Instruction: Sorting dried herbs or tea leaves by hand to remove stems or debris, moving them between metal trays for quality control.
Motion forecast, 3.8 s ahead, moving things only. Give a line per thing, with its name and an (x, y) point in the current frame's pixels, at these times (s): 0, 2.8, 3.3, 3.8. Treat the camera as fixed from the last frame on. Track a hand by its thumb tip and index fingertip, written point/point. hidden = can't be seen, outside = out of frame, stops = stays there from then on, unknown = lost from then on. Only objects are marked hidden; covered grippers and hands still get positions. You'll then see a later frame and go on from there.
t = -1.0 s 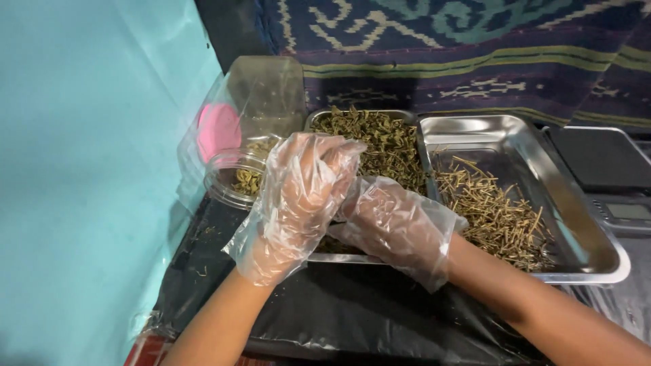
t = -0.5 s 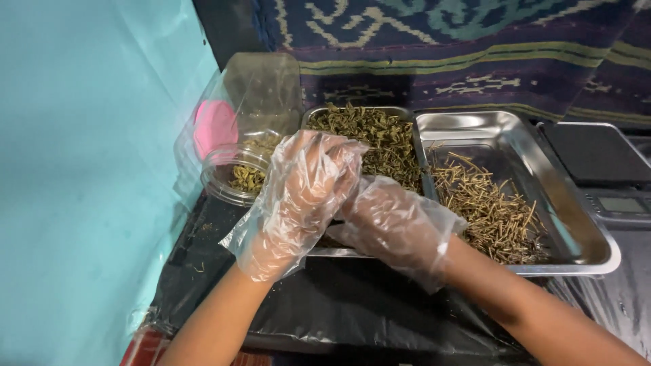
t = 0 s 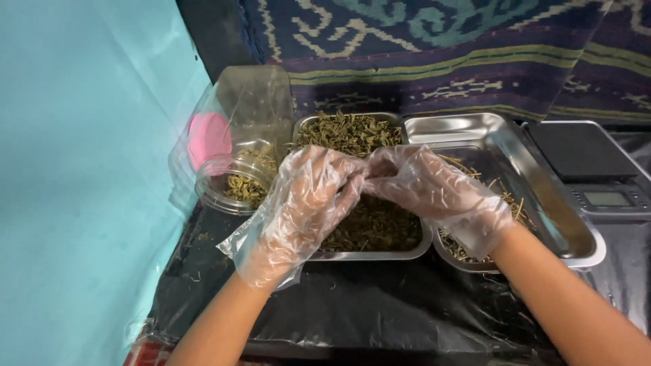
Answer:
left hand: (353, 178)/(355, 165) (334, 196)/(346, 189) (262, 223)/(272, 205) (241, 196)/(246, 188)
right hand: (363, 189)/(365, 181) (392, 171)/(364, 181) (373, 172)/(373, 169) (382, 174)/(391, 187)

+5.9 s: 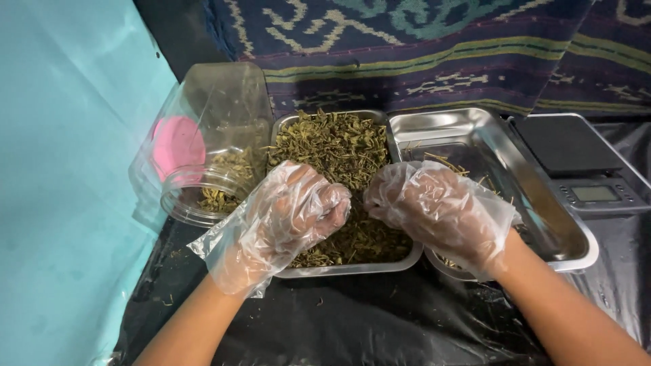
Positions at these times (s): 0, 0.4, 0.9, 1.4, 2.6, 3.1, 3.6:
pinch of dried leaves and stems: (334, 210) (334, 213) (334, 210) (332, 209) (337, 212) (339, 210) (353, 203)
left hand: (343, 194)/(333, 202) (336, 198)/(330, 207) (340, 195)/(330, 208) (328, 196)/(339, 191) (326, 208)/(342, 197) (338, 201)/(345, 191) (347, 194)/(348, 191)
right hand: (419, 179)/(389, 172) (481, 153)/(435, 164) (442, 184)/(400, 186) (540, 168)/(440, 156) (427, 188)/(382, 199) (432, 193)/(373, 197) (365, 219)/(364, 217)

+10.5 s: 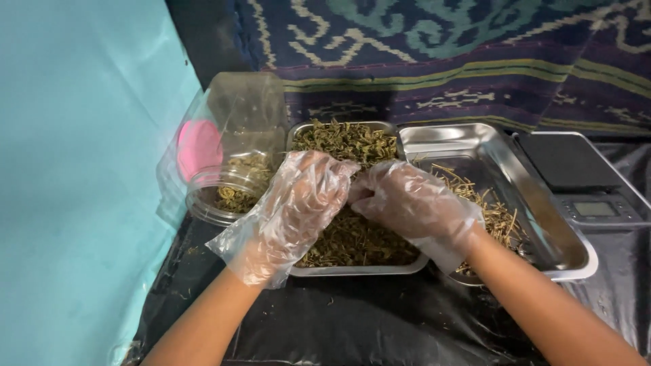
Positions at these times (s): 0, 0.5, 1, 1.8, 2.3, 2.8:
left hand: (345, 169)/(345, 166) (332, 178)/(348, 173) (332, 178)/(345, 174) (343, 176)/(342, 167) (328, 174)/(343, 166) (363, 241)/(390, 232)
right hand: (382, 173)/(365, 155) (434, 191)/(425, 195) (462, 149)/(436, 147) (399, 188)/(405, 192) (417, 185)/(418, 173) (397, 193)/(400, 183)

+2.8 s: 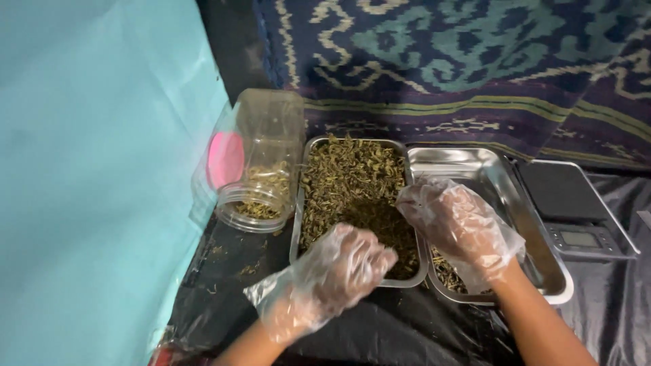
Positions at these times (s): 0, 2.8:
left hand: (368, 254)/(393, 251) (388, 192)/(384, 189)
right hand: (402, 208)/(405, 197) (459, 182)/(453, 189)

